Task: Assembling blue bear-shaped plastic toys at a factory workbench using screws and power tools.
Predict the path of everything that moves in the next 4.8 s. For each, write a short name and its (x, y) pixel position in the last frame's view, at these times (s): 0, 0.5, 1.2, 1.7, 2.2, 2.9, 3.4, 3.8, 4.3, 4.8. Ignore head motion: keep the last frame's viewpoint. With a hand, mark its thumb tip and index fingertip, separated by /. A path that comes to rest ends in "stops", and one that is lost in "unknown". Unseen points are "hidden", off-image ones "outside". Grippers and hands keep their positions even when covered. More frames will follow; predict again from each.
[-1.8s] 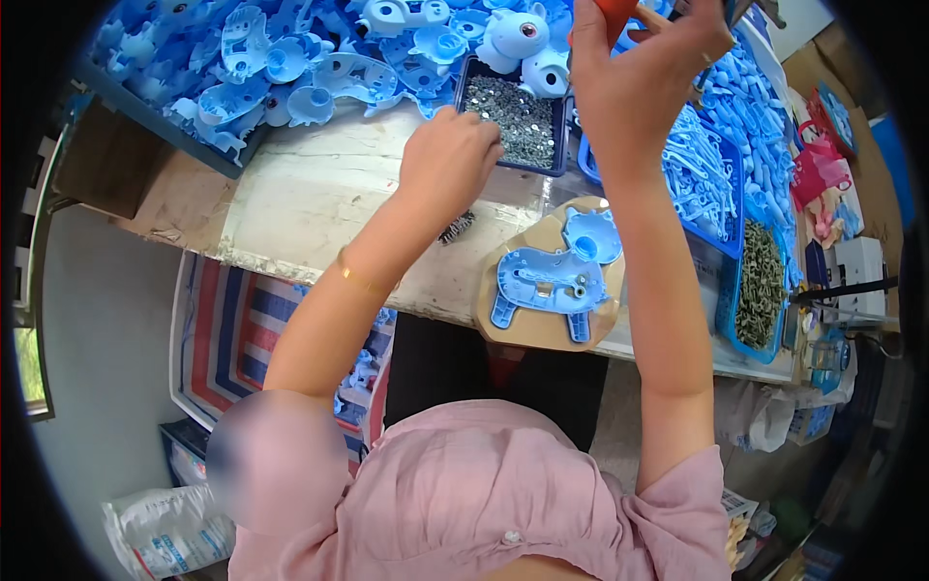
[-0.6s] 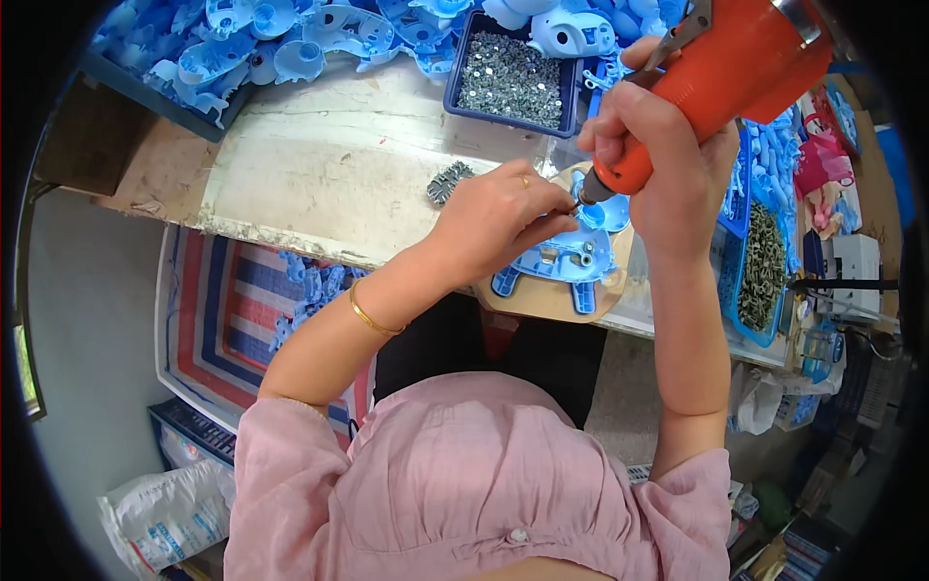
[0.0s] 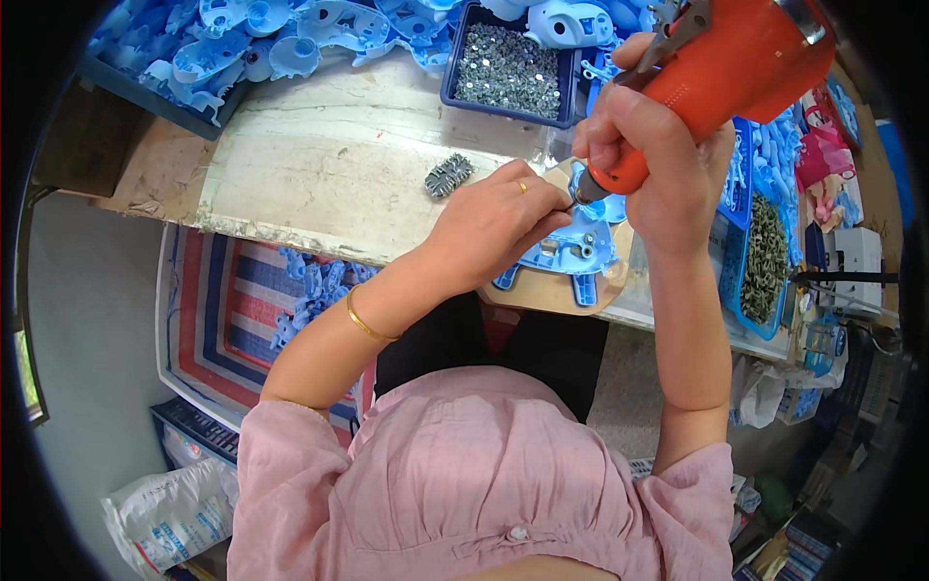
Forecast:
orange electric screwdriver: (711, 78) (724, 96) (648, 107) (640, 87) outside stops
black auto-feed screwdriver: hidden hidden hidden hidden (758, 28) (773, 164) (759, 175) (762, 82) outside outside
beige bear-shaped jig: (555, 257) (555, 257) (555, 257) (555, 257) (555, 257) (570, 246) (568, 242) (567, 234) (552, 234) (563, 228)
blue bear body shell: (570, 245) (570, 245) (549, 242) (555, 240) (574, 241) (575, 231) (576, 230) (596, 236) (307, 332) hidden
small silver screw: (572, 206) (567, 225) hidden hidden hidden hidden hidden hidden hidden hidden
left hand: (564, 227)/(557, 211) (555, 257)/(562, 234) (535, 266)/(536, 186) (537, 267)/(533, 175) (549, 276)/(553, 210) (565, 279)/(573, 263) (565, 279)/(569, 265) (559, 283)/(565, 267) (284, 370)/(273, 302) (563, 316)/(600, 282)
right hand: (629, 93)/(620, 46) (627, 126)/(610, 67) (546, 141)/(544, 143) (551, 120)/(555, 104) unknown

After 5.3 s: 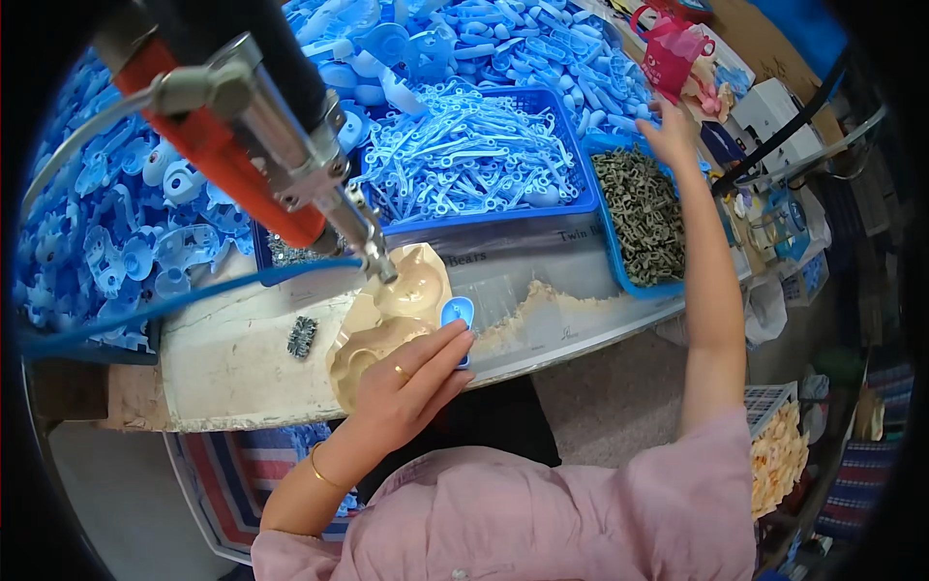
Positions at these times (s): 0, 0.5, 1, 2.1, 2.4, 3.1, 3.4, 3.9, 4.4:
blue bear body shell: (258, 158) (258, 158) (258, 158) (280, 126) (285, 119) (231, 314) (357, 336) (396, 333) (399, 340)
blue bear leg piece: (457, 320) (404, 330) (405, 352) (431, 372) stops
blue bear leg piece: hidden hidden hidden (381, 343) (378, 351) (331, 404) (331, 404) (331, 404) hidden
left hand: (465, 376)/(472, 335) (416, 378)/(415, 344) (416, 395)/(413, 364) (316, 147)/(301, 95) (314, 177)/(307, 124) (267, 347)/(205, 291) (378, 404)/(304, 316) (377, 395)/(344, 331) (388, 397)/(374, 338)
right hand: (632, 120)/(639, 107) (624, 100)/(628, 84) (605, 82)/(618, 66) (427, 343)/(405, 325) (418, 354)/(399, 335) (377, 399)/(357, 368) (408, 387)/(362, 376) (447, 372)/(400, 366) (478, 258)/(460, 248)

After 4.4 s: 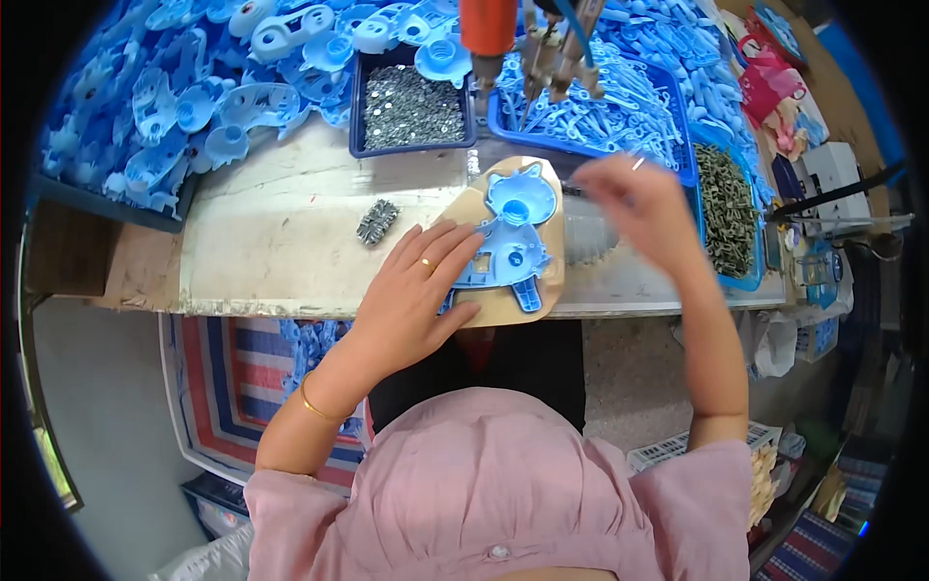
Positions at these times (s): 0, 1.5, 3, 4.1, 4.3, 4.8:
orange electric screwdriver: (488, 26) (488, 26) (488, 26) (488, 26) (488, 26) outside
thin blue link rod: hidden (538, 242) (506, 247) (498, 249) hidden hidden
small metal spring: hidden (746, 187) (548, 237) hidden hidden hidden
left hand: (469, 304)/(481, 235) (534, 255)/(535, 241) (507, 269)/(496, 221) (468, 259)/(461, 255) (472, 260)/(464, 251) (420, 124)/(402, 120)
right hand: (602, 193)/(588, 178) (738, 188)/(743, 185) (547, 247)/(544, 229) (531, 249)/(528, 237) (503, 204)/(498, 172) outside

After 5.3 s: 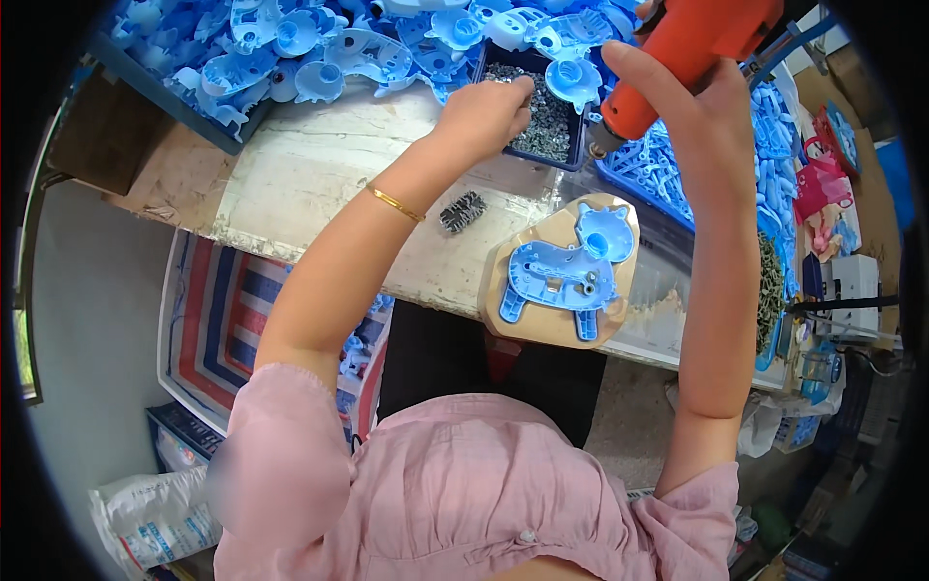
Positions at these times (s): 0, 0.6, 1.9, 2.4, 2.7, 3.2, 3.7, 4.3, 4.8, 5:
orange electric screwdriver: (679, 51) (700, 108) (644, 145) (605, 49) stops
black auto-feed screwdriver: (679, 56) (679, 56) (679, 56) (679, 56) (712, 103) (760, 207) (753, 218) (699, 22) stops
beige bear-shaped jig: (562, 275) (562, 275) (562, 275) (562, 275) (562, 275) (571, 277) (571, 273) (593, 266) stops
blue bear body shell: (568, 270) (568, 270) (561, 278) (573, 272) (583, 275) (576, 264) (574, 256) (393, 335) hidden hidden
blue bear leg piece: (586, 324) (586, 324) (586, 324) (586, 324) (586, 324) (586, 324) (586, 324) (358, 416) hidden hidden
blue bear leg piece: hidden hidden hidden hidden hidden hidden hidden hidden (773, 198) (682, 267)
left hand: (525, 123)/(516, 116) (566, 251)/(551, 235) (538, 298)/(546, 228) (547, 293)/(543, 216) (569, 321)/(580, 265) (570, 319)/(573, 299) (569, 316)/(571, 297) (340, 398)/(327, 371) (456, 341)/(486, 293) (614, 321)/(669, 300)
right hand: (613, 50)/(648, 29) (613, 121)/(621, 70) (558, 175)/(569, 162) unknown

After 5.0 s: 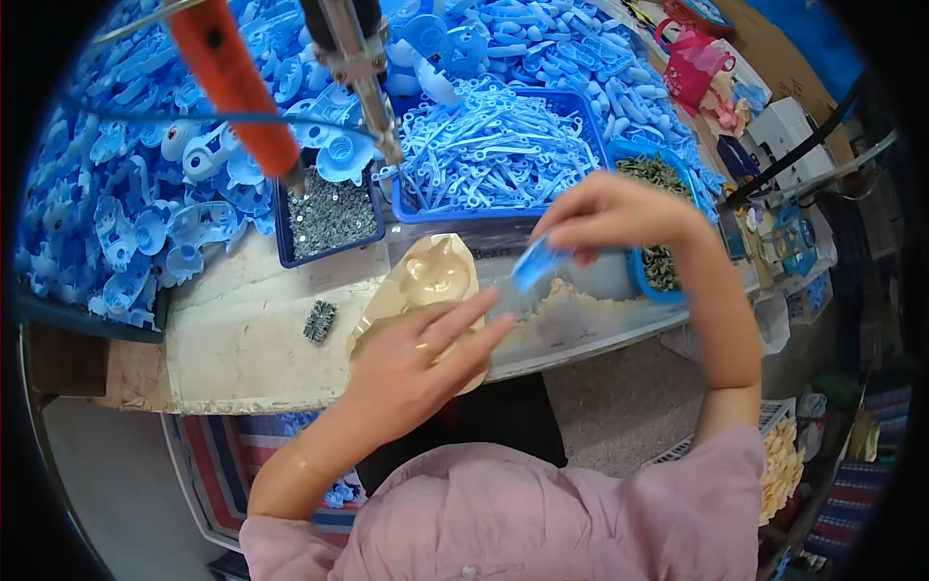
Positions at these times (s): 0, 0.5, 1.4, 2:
blue bear leg piece: (537, 263) (469, 322) (429, 331) (397, 333)
left hand: (471, 361)/(508, 319) (453, 367)/(465, 325) (415, 372)/(419, 340) (393, 373)/(391, 340)
right hand: (549, 243)/(537, 240) (629, 110)/(634, 100) (638, 123)/(629, 108) (608, 73)/(619, 46)

